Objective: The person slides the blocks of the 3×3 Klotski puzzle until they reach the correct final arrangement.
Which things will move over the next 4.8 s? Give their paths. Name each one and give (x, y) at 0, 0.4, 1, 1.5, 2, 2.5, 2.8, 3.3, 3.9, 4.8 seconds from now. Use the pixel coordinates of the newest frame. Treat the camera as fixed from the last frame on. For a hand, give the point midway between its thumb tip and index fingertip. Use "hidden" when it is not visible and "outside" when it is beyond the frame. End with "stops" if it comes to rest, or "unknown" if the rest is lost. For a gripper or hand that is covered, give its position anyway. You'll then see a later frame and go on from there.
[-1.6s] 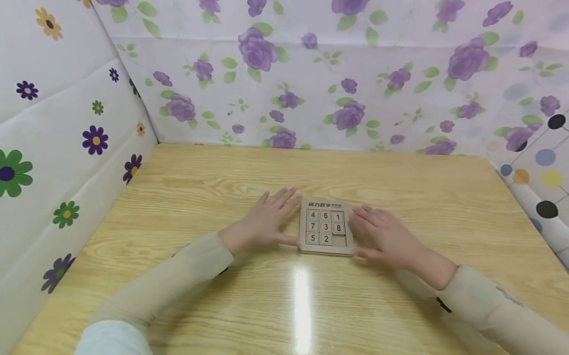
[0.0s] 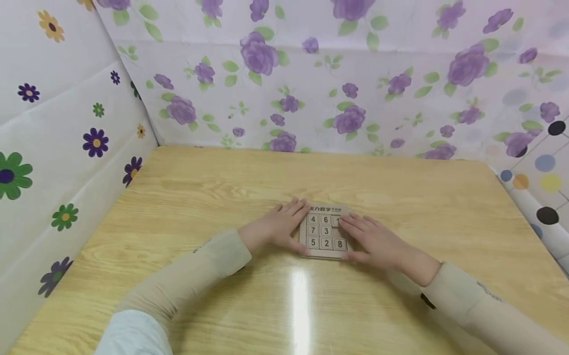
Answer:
wooden number 4 tile: (313, 219) (313, 219) (313, 219) (313, 219) (313, 219) (325, 219) stops
wooden number 6 tile: (325, 220) (325, 220) (327, 219) (338, 220) hidden hidden hidden (338, 220) stops
wooden number 7 tile: (313, 231) (313, 231) (313, 231) (313, 231) (313, 231) (313, 231) (313, 231) (313, 225) (313, 219) (313, 219)
right hand: (336, 237) (335, 240) (324, 233) (331, 234) (317, 233) (316, 234) (322, 235) unknown

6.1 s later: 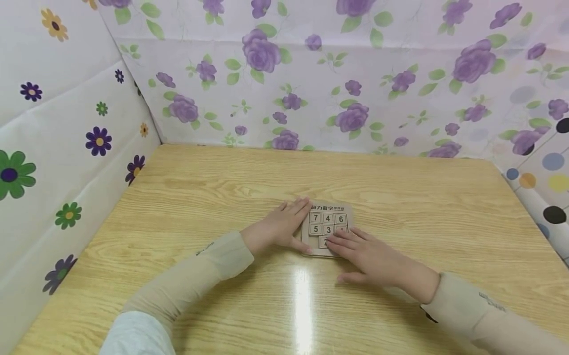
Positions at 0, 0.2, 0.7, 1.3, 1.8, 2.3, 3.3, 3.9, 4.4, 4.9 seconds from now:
wooden number 1 tile: (341, 231) (341, 231) (341, 231) (341, 231) (341, 231) (342, 232) (342, 243) stops
wooden number 6 tile: (341, 219) (341, 219) (341, 219) (341, 219) (341, 219) (341, 219) (340, 220) (341, 232) stops
right hand: (327, 258) (320, 258) (324, 257) (336, 260) (327, 258) (337, 248) (334, 235) (336, 247) (328, 235) (328, 232)

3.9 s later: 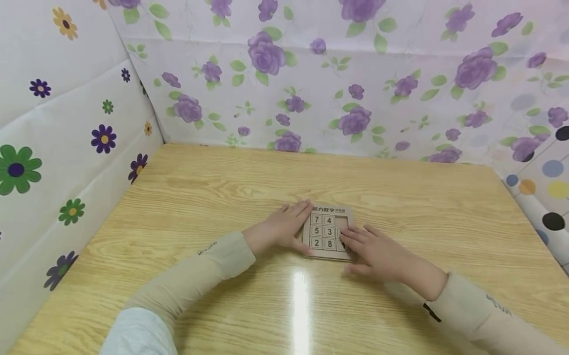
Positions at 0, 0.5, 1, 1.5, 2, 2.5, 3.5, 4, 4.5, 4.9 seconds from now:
wooden number 2 tile: (317, 243) (317, 243) (317, 243) (317, 243) (317, 243) (317, 243) (317, 243) (317, 243) (317, 231) (317, 231)
wooden number 4 tile: (329, 221) (329, 221) (338, 221) (341, 222) hidden hidden hidden (342, 221) stops
wooden number 5 tile: (317, 231) (317, 231) (317, 231) (317, 231) (317, 231) (317, 231) (316, 220) stops
wooden number 7 tile: (317, 219) (317, 219) (317, 219) (317, 219) (317, 219) (329, 221) stops
right hand: (337, 249) (329, 237) (329, 234) (331, 233) (315, 235) (327, 235) (314, 237) (317, 259) (317, 248) (329, 257)

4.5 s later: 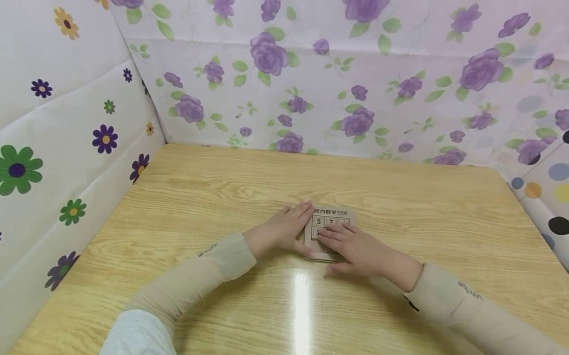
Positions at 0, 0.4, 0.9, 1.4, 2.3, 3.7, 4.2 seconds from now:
wooden number 1 tile: hidden hidden hidden (344, 247) (332, 247) stops
wooden number 4 tile: (344, 223) (344, 223) (344, 223) (344, 223) (344, 223) (344, 224) (344, 235)
wooden number 8 tile: (331, 246) (330, 246) (319, 245) stops
right hand: (318, 251) (331, 260) (319, 262) (337, 263) (331, 260) (339, 242) (339, 249)

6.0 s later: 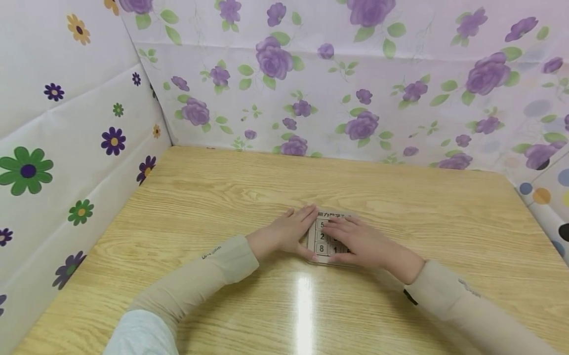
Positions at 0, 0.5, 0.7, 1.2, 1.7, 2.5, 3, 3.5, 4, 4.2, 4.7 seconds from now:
wooden number 1 tile: (335, 249) (335, 249) (335, 249) (335, 249) (335, 249) (335, 249) (334, 250) (322, 249) stops
wooden number 2 tile: (322, 237) (322, 237) (322, 237) (322, 234) (322, 225) stops
wooden number 3 tile: (335, 238) (335, 238) (335, 238) (335, 238) (335, 238) (335, 238) (335, 238) (335, 238) (335, 238) (334, 248) (334, 250)
wooden number 5 tile: (323, 225) (335, 226) (335, 226) hidden hidden (335, 226) stops
wooden number 8 tile: (322, 248) (322, 248) (322, 248) (322, 248) (322, 248) (322, 237) stops
right hand: (321, 241) (332, 241) (331, 243) (319, 247) (321, 243) (321, 253) (331, 259) (321, 263) (330, 252) stops

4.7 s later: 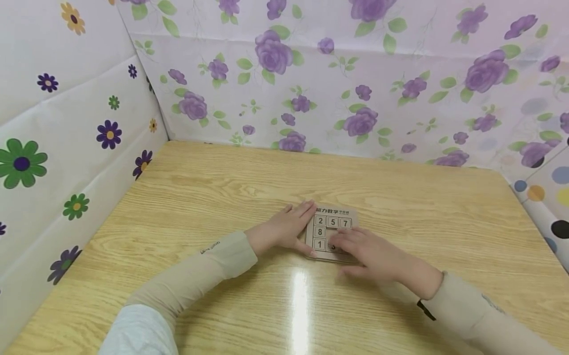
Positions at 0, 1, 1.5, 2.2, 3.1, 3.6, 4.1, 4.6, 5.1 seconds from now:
wooden number 1 tile: (319, 245) (319, 245) (319, 245) (319, 245) (320, 245) (320, 239) (320, 232) stops
wooden number 2 tile: (320, 221) (320, 221) (326, 221) (333, 222) stops
wooden number 3 tile: (333, 246) (333, 246) (333, 246) hidden hidden hidden (332, 245) (320, 245) (320, 244)
wooden number 5 tile: (333, 222) (332, 233) hidden hidden (333, 233) (333, 233) (333, 233) (333, 233) (333, 240)
right hand: (329, 252) (326, 245) (320, 237) (318, 249) (319, 259) unknown

